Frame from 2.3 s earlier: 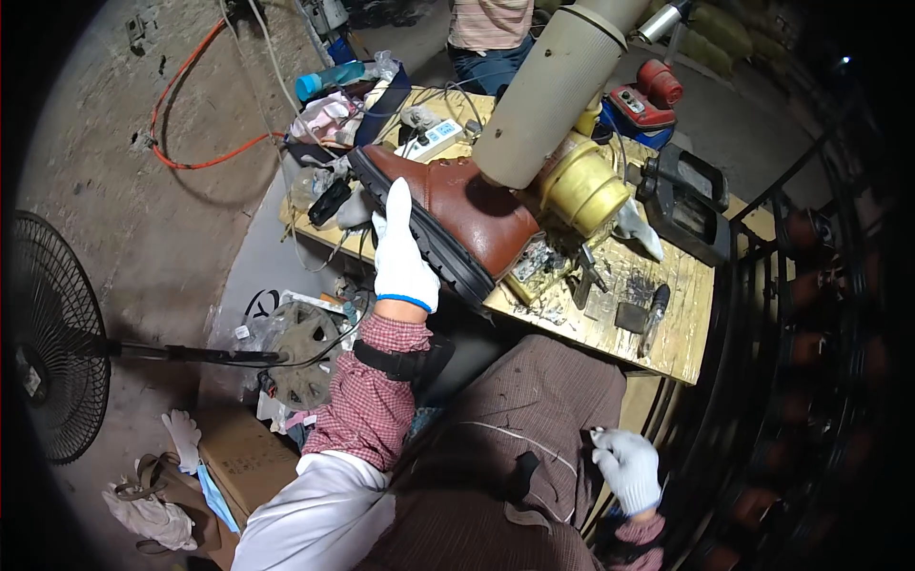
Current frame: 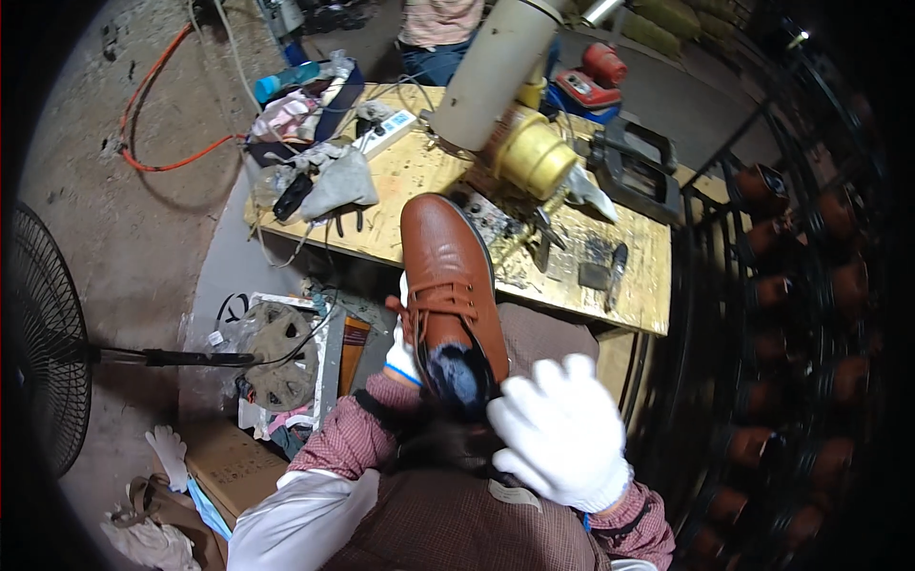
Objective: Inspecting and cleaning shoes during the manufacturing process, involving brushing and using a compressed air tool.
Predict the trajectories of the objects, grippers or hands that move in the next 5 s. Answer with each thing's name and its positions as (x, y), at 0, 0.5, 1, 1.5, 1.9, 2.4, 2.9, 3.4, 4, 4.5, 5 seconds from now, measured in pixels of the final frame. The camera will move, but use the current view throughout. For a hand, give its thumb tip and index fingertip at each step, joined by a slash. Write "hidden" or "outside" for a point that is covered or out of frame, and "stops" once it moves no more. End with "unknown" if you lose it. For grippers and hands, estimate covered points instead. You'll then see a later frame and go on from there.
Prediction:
brown leather boot: (450, 297) (434, 205) (435, 243) (413, 181) (412, 143) (422, 124) (390, 137) (453, 233) (419, 307) (433, 317) (406, 286)
small black-tipped brush: (615, 276) (615, 276) (615, 276) (615, 276) (615, 276) (615, 276) (615, 276) (621, 267) (491, 358) (485, 333) (564, 363)
left hand: (401, 300)/(444, 288) (391, 231)/(425, 213) (384, 235)/(442, 228) (371, 213)/(367, 203) (360, 193)/(334, 189) (377, 142)/(339, 143) (358, 175)/(320, 171) (349, 244)/(383, 231) (426, 318)/(419, 281) (435, 322)/(443, 288) (394, 280)/(408, 260)
right hand: (501, 461)/(516, 407) (571, 436)/(588, 406) (562, 418)/(575, 388) (575, 427)/(586, 403) (572, 416)/(583, 393) (547, 351)/(544, 313) (548, 375)/(541, 369) (615, 284)/(645, 258) (519, 389)/(520, 341) (503, 367)/(511, 321) (582, 372)/(588, 333)

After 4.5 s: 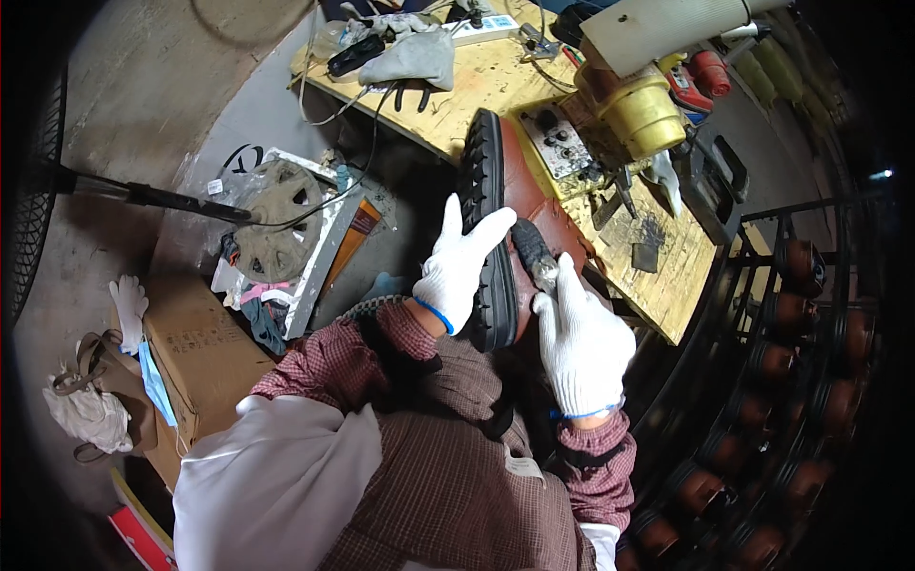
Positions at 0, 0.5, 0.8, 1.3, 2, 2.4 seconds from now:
brown leather boot: (515, 228) (522, 178) (552, 165) (690, 465) hidden hidden
small black-tipped brush: (542, 268) (593, 332) (670, 275) (671, 278) stops
left hand: (481, 237)/(503, 204) (457, 175)/(474, 161) (436, 153)/(490, 151) (624, 333)/(643, 340) (624, 351)/(633, 348) (616, 394)/(644, 373)
right hand: (541, 312)/(571, 267) (604, 349)/(624, 314) (661, 300)/(677, 286) (565, 545)/(600, 529) unknown

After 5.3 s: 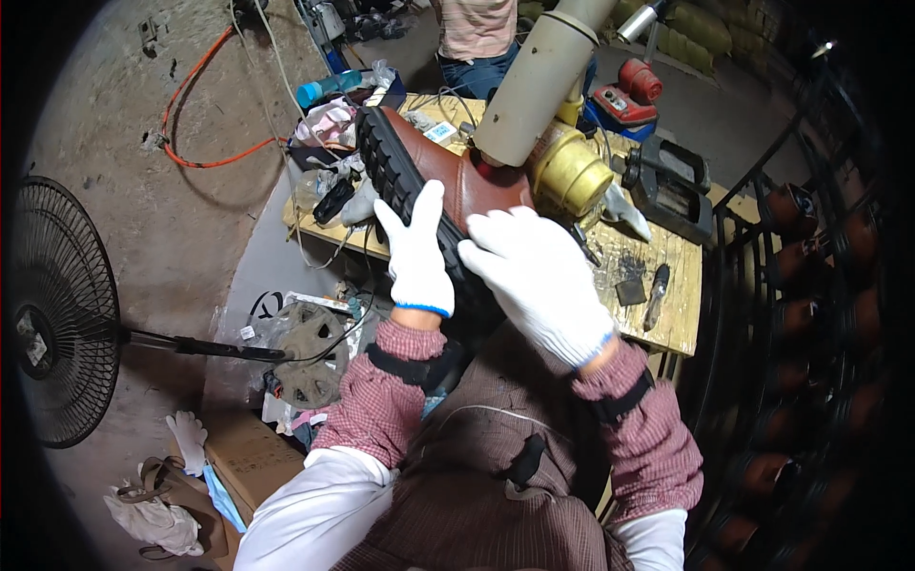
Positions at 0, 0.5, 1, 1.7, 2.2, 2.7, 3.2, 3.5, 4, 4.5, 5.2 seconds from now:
brown leather boot: (450, 188) (435, 164) (444, 207) (431, 234) (752, 475) hidden hidden hidden hidden hidden hidden
brown leather boot: hidden hidden hidden hidden hidden hidden hidden (620, 369) (469, 246) (423, 250) (462, 225)
small black-tipped brush: (656, 295) (656, 295) (656, 295) (656, 295) (656, 295) (656, 295) (656, 295) (656, 295) (656, 292) (693, 285) (658, 335)
left hand: (426, 196)/(392, 190) (416, 141)/(368, 158) (427, 220)/(385, 219) (381, 217)/(409, 212) (528, 337)/(581, 327) (608, 344)/(635, 328) (591, 391)/(620, 353) (551, 354)/(587, 354) (451, 218)/(504, 206) (384, 269)/(423, 243) (424, 214)/(405, 206)
right hand: (502, 286)/(485, 259) (575, 415)/(575, 402) (485, 295)/(459, 265) (597, 438)/(624, 396) outside/(700, 545) unknown

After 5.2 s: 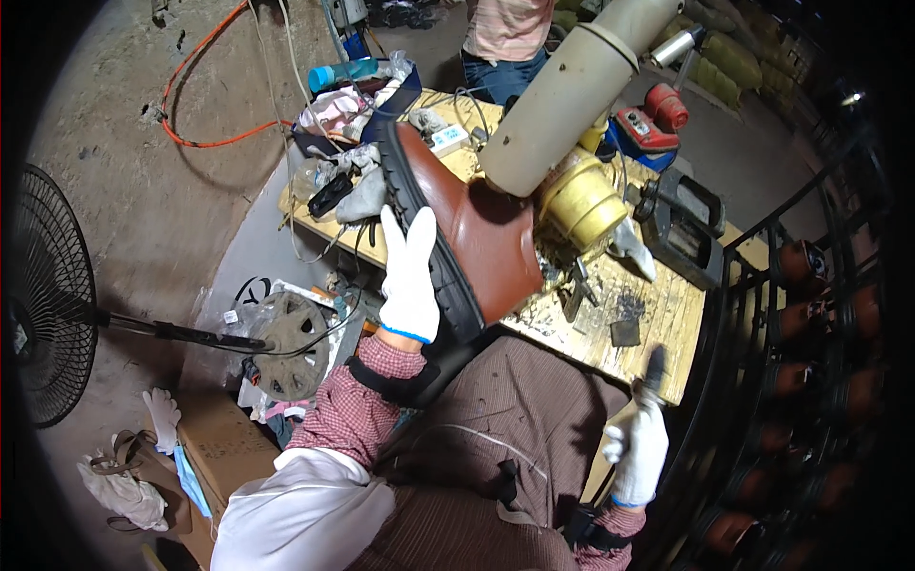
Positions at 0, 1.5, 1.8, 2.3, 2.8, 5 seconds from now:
brown leather boot: (465, 240) (436, 210) (440, 154) (459, 227) (440, 188) hidden
small black-tipped brush: (649, 383) (656, 326) (646, 333) stops
left hand: (425, 225)/(408, 210) (414, 206)/(365, 192) (449, 162)/(381, 154) (430, 233)/(393, 211) (408, 163)/(375, 162) (570, 418)/(604, 378)
right hand: (637, 414)/(642, 392) (659, 351)/(677, 324) (649, 363)/(671, 328) (500, 347)/(485, 328) (574, 454)/(578, 437) unknown

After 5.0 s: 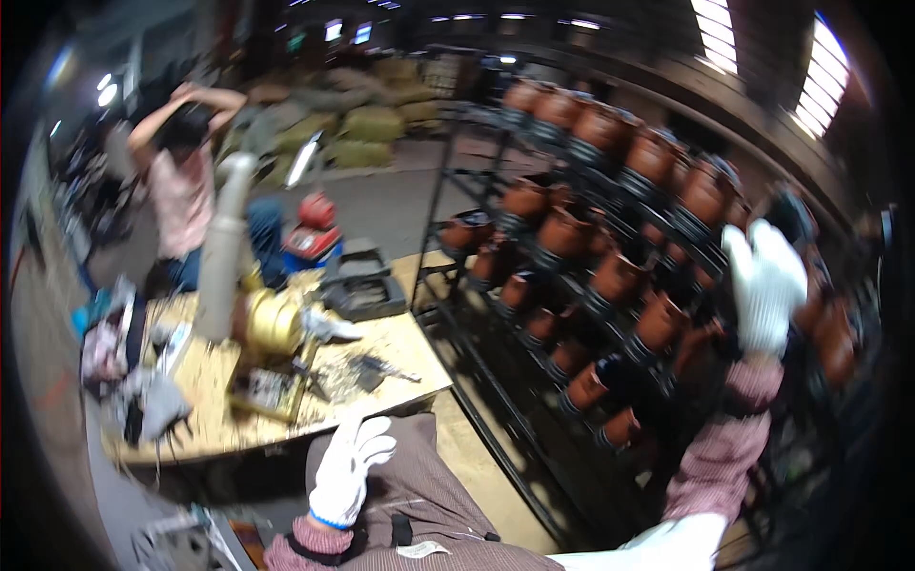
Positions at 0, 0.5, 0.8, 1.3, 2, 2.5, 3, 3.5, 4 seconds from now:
brown leather boot: (786, 231) (288, 450) (249, 422) (215, 422) (239, 396) (189, 353) (202, 394) (206, 390) (291, 458)
left hand: (348, 435)/(356, 404) (294, 468)/(303, 444) (250, 451)/(267, 431) (194, 455)/(203, 423) (203, 408)/(189, 400) (178, 354)/(155, 349) (185, 396)/(157, 414) (172, 387)/(163, 400) (240, 461)/(271, 438)
right hand: (729, 235)/(744, 244) (399, 515)/(371, 481) (405, 477)/(388, 444) (420, 477)/(406, 448) (431, 481)/(422, 457) (378, 450)/(362, 427) (314, 453)/(310, 450) (394, 468)/(381, 446) (370, 507)/(352, 458)

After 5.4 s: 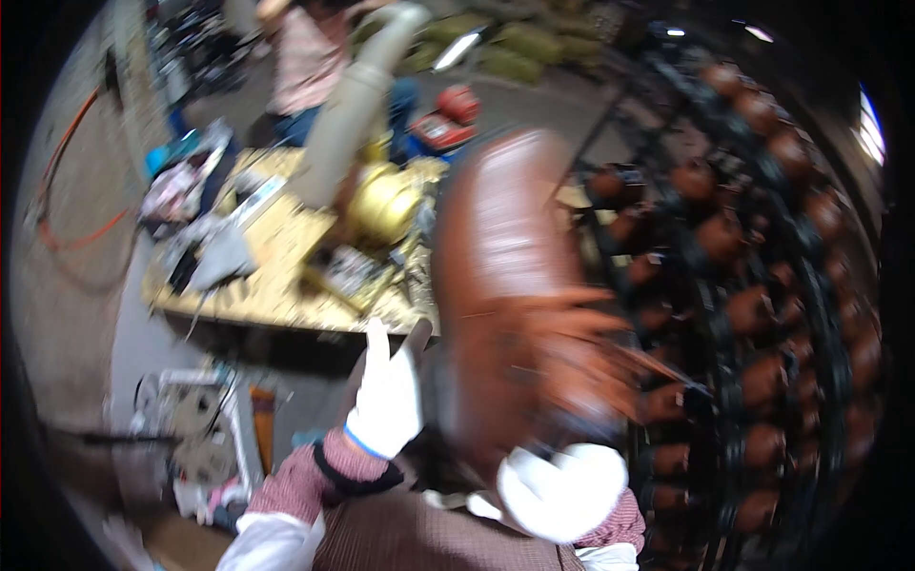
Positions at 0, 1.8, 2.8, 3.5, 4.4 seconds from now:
brown leather boot: (522, 314) (269, 235) (272, 243) (266, 270) (487, 351)
left hand: (417, 383)/(419, 333) (250, 239)/(228, 219) (239, 223)/(216, 237) (244, 285)/(220, 281) (404, 348)/(462, 330)
right hand: (509, 467)/(513, 435) (481, 420)/(486, 391) (457, 419)/(456, 416) (306, 349)/(296, 340) (562, 477)/(555, 442)

